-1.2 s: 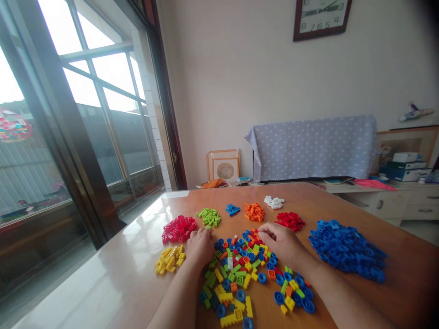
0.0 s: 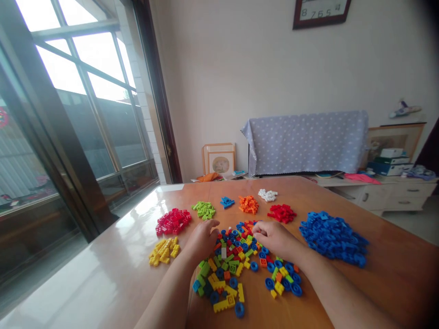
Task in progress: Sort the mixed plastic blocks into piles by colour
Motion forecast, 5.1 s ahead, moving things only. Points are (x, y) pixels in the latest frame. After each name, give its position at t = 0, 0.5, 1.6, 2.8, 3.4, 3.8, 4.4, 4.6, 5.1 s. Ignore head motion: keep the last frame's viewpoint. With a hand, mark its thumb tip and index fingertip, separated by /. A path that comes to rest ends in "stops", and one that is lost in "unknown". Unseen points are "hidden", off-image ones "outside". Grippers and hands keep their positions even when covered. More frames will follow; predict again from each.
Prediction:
left hand: (216, 231)/(219, 225) (226, 246)/(233, 241) (228, 239)/(229, 240) (231, 222)/(229, 229) (225, 220)/(223, 227) stops
right hand: (257, 236)/(256, 239) (257, 245)/(247, 241) (257, 243)/(250, 240) (265, 217)/(268, 217) (280, 212)/(286, 209) (282, 212)/(286, 209) (271, 219)/(270, 212) (275, 217)/(273, 211) (277, 217)/(274, 213)

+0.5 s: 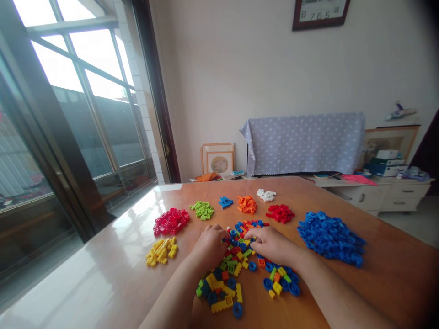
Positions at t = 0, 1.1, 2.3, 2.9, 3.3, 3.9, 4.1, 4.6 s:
left hand: (225, 246)/(232, 241) (226, 238)/(227, 240) (230, 222)/(227, 229) (223, 220)/(221, 227) stops
right hand: (256, 245)/(245, 241) (256, 243)/(248, 240) (264, 217)/(266, 217) (279, 212)/(284, 209) (280, 212)/(284, 209) (270, 219)/(268, 212) (274, 217)/(272, 211) (275, 217)/(272, 213)

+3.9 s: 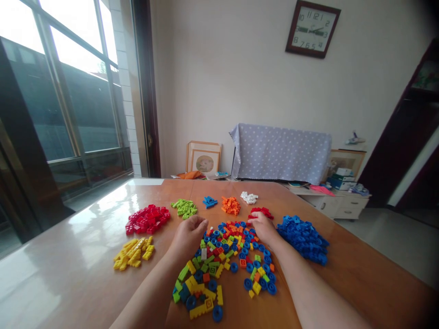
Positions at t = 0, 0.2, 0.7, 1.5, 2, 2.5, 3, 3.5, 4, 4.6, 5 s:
left hand: (212, 221)/(208, 229) (212, 222)/(209, 229) (213, 222)/(209, 229) (213, 222)/(209, 229) (213, 223)/(209, 230) (215, 225)/(210, 233) (213, 225)/(209, 232) (213, 225)/(209, 233) (216, 231)/(214, 236) (220, 247)/(221, 238) (219, 253)/(221, 241)
right hand: (252, 221)/(251, 214) (256, 220)/(254, 214) (257, 220)/(255, 215) (246, 229)/(242, 220) (244, 228)/(242, 227) (261, 218)/(259, 220) (281, 219)/(280, 218) (272, 223)/(269, 223) (249, 223)/(245, 223) (246, 254)/(250, 236) (227, 269)/(233, 244)

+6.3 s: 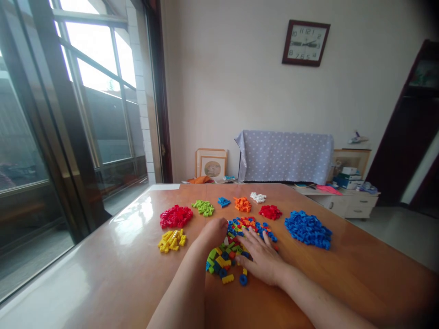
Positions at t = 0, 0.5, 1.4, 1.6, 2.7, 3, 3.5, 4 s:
right hand: (237, 258)/(236, 238) (229, 263)/(225, 244) (247, 224)/(245, 228) (248, 222)/(246, 227) stops

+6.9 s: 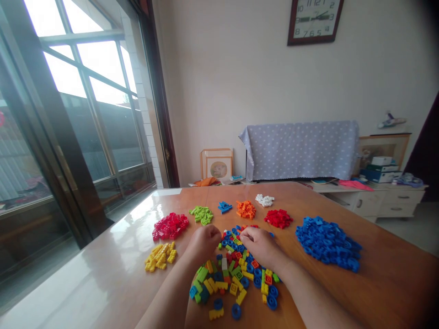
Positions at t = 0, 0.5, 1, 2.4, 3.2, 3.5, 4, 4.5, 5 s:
left hand: (220, 238)/(220, 241) (229, 234)/(228, 231) (210, 224)/(209, 223) (204, 222)/(205, 222) (206, 221)/(205, 222) (206, 221)/(205, 222) (207, 221)/(206, 222) (215, 227)/(215, 228) (222, 236)/(222, 237)
right hand: (243, 236)/(245, 245) (235, 235)/(234, 243) (254, 225)/(255, 228) (257, 216)/(255, 211) (260, 218)/(257, 215) (260, 228)/(257, 223) (251, 246)/(244, 237) (249, 248)/(238, 244) (248, 241)/(239, 238)

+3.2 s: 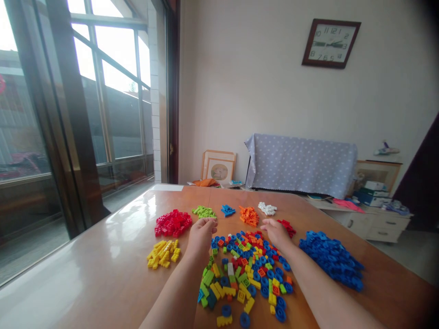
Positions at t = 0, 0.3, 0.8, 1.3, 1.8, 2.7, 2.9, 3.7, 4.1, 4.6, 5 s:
left hand: (218, 222)/(216, 223) (219, 222)/(216, 223) (220, 222)/(217, 223) (227, 229)/(225, 230) (232, 239)/(231, 240) (237, 245)/(234, 251) stops
right hand: (266, 226)/(262, 222) (266, 235)/(263, 230) (259, 253)/(251, 243) (258, 255)/(246, 250) (258, 247)/(248, 243) (258, 245)/(258, 244) (263, 241)/(263, 243) (282, 228)/(277, 222) (292, 228)/(288, 226) (289, 225)/(285, 223) (277, 247)/(280, 250)

